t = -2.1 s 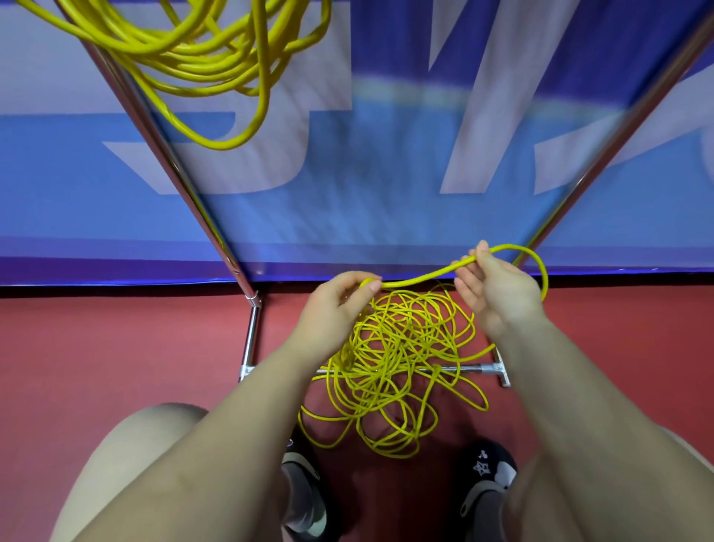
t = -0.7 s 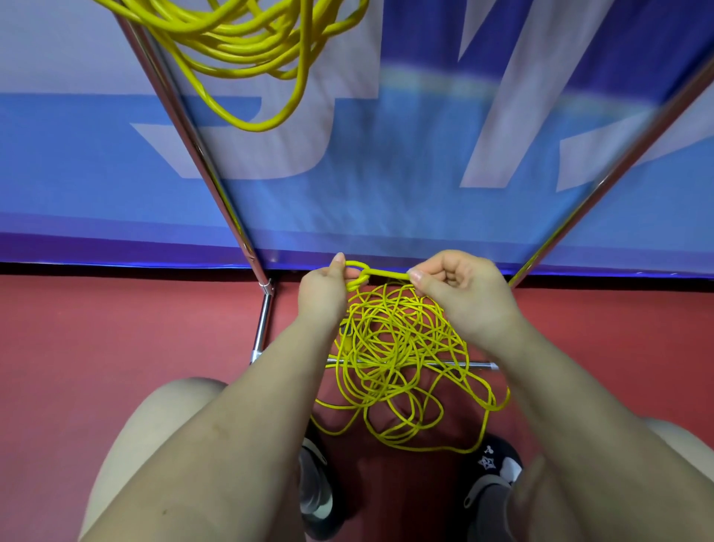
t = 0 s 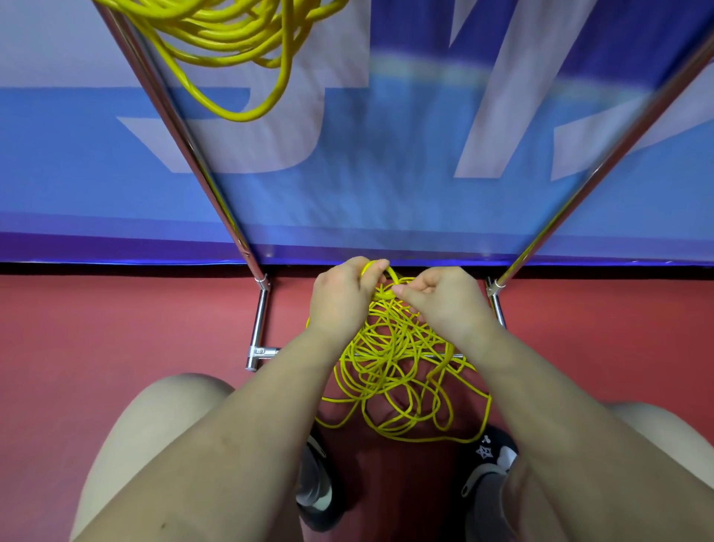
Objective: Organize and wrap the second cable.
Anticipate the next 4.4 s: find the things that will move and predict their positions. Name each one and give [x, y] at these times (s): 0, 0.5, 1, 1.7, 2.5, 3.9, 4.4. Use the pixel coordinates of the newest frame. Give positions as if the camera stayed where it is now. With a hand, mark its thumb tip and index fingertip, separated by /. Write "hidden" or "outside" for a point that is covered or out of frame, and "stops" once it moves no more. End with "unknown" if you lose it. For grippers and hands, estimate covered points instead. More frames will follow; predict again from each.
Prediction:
left hand: [384, 258]/[380, 283] [390, 275]/[387, 300] [356, 253]/[364, 275] [372, 259]/[368, 264] [392, 284]/[391, 295] [375, 265]/[361, 288] [392, 272]/[399, 286]
right hand: [392, 285]/[403, 295] [392, 282]/[400, 279] [392, 287]/[400, 292] [393, 286]/[398, 296] [393, 283]/[402, 283] [401, 280]/[403, 286] [400, 276]/[402, 274]

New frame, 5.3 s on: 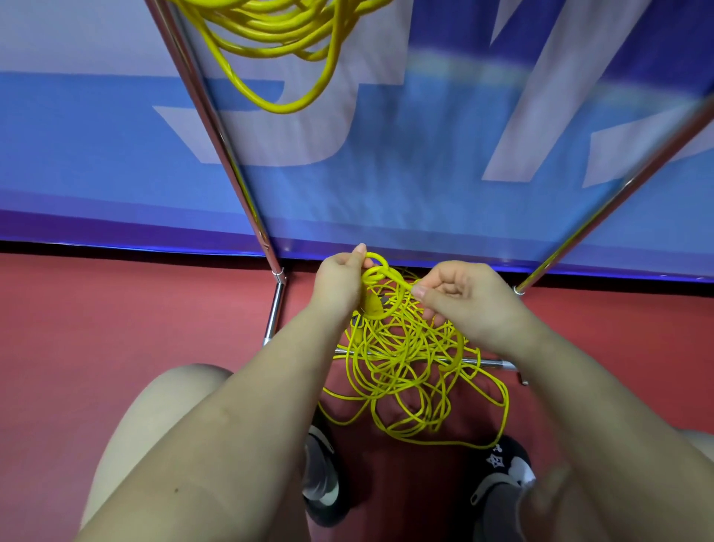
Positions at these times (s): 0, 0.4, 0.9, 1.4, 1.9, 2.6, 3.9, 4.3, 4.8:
yellow power cable with plug: [404, 346] [410, 346] [411, 351] [404, 354] [404, 345] [414, 341] stops
left hand: [362, 245]/[373, 267] [393, 256]/[398, 266] [401, 268]/[413, 272] [394, 252]/[393, 287] [374, 235]/[401, 250] [411, 275]/[400, 271] [397, 257]/[410, 257] [390, 261]/[400, 255] [410, 257]/[403, 261]
right hand: [410, 290]/[415, 297] [420, 272]/[427, 284] [414, 281]/[418, 286] [401, 282]/[406, 286] [406, 275]/[407, 283] [443, 252]/[451, 239] [452, 253]/[435, 262] [442, 260]/[433, 258] [421, 273]/[416, 265]

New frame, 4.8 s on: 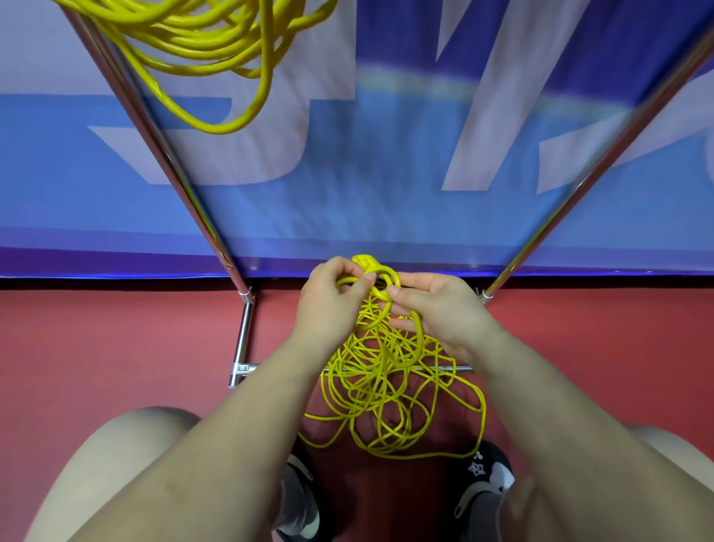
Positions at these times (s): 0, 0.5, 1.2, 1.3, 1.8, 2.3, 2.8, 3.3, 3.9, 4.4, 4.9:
left hand: [373, 273]/[366, 278] [341, 260]/[338, 273] [358, 271]/[357, 275] [369, 266]/[359, 286] [356, 267]/[365, 298] [373, 270]/[380, 291] [385, 274]/[398, 292] [374, 277]/[374, 299] [384, 271]/[396, 276] [367, 250]/[387, 271] [361, 258]/[382, 274]
right hand: [385, 289]/[380, 281] [381, 297]/[383, 291] [395, 280]/[396, 274] [388, 283]/[395, 283] [379, 289]/[384, 294] [410, 271]/[409, 270] [392, 288]/[392, 279] [395, 275]/[394, 279] [416, 258]/[404, 265] [390, 268]/[387, 270] [389, 261]/[387, 269]

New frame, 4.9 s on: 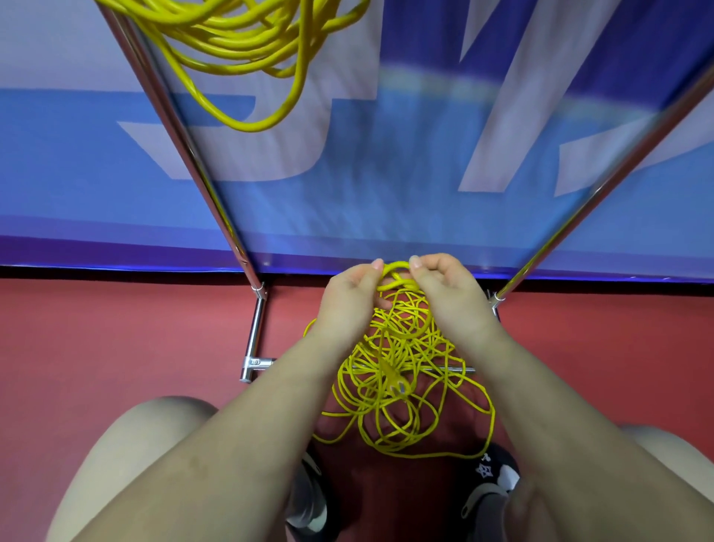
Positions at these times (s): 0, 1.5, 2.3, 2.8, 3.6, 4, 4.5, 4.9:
left hand: [379, 257]/[400, 272] [347, 257]/[366, 272] [334, 259]/[347, 263] [406, 281]/[389, 255] [367, 267]/[367, 270] [370, 275]/[384, 275] [325, 261]/[334, 254] [376, 266]/[387, 268]
right hand: [408, 260]/[405, 268] [432, 267]/[420, 258] [415, 274]/[413, 279] [446, 257]/[445, 259] [393, 338]/[395, 330] [412, 296]/[419, 251] [407, 316]/[405, 306] [378, 330]/[382, 320]

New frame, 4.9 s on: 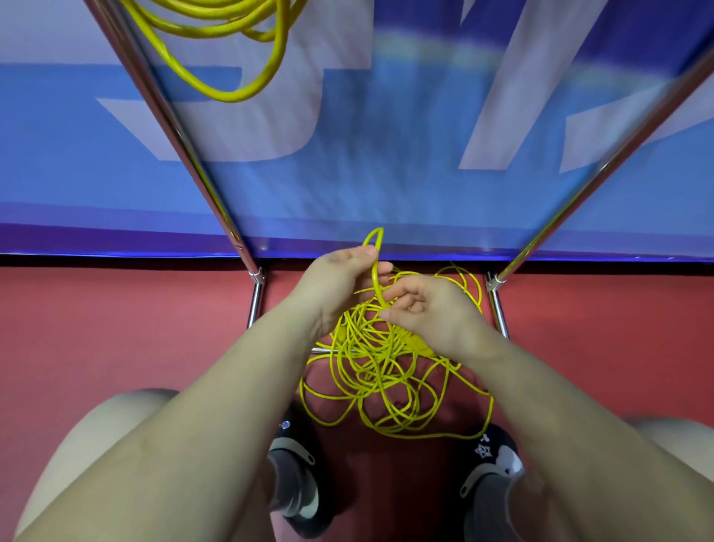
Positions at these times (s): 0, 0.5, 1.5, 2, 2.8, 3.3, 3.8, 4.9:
yellow power cable with plug: [385, 349] [386, 341] [385, 345] [397, 369] [412, 371] [397, 368] [390, 361] [398, 367]
left hand: [372, 248]/[384, 250] [387, 264]/[409, 262] [342, 239]/[363, 250] [326, 228]/[333, 245] [399, 361]/[401, 355] [372, 300]/[389, 309] [339, 292]/[352, 274] [361, 313]/[377, 319]
right hand: [375, 314]/[379, 304] [400, 283]/[401, 278] [396, 332]/[405, 342] [443, 258]/[434, 273] [453, 279]/[446, 289] [403, 320]/[390, 297] [397, 326]/[397, 311] [408, 321]/[400, 312]

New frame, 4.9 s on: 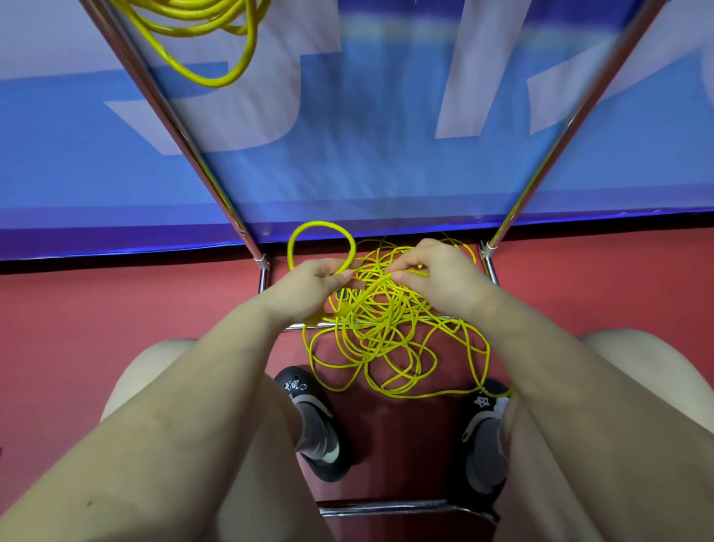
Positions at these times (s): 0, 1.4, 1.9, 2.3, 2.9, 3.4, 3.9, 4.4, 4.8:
yellow power cable with plug: [385, 313] [390, 305] [383, 308] [384, 308] [388, 302] [389, 309] [386, 302] [394, 303] [396, 302]
left hand: [349, 269]/[364, 274] [316, 234]/[334, 229] [341, 250]/[357, 249] [335, 237]/[348, 251] [309, 247]/[327, 242] [362, 264]/[374, 272] [319, 234]/[333, 245] [317, 255]/[332, 254] [314, 249]/[324, 240]
right hand: [390, 272]/[383, 266] [425, 240]/[422, 238] [406, 247]/[401, 242] [396, 256]/[412, 264] [444, 218]/[448, 222] [396, 240]/[406, 236] [419, 280]/[439, 289] [451, 218]/[448, 216] [446, 211]/[443, 212]

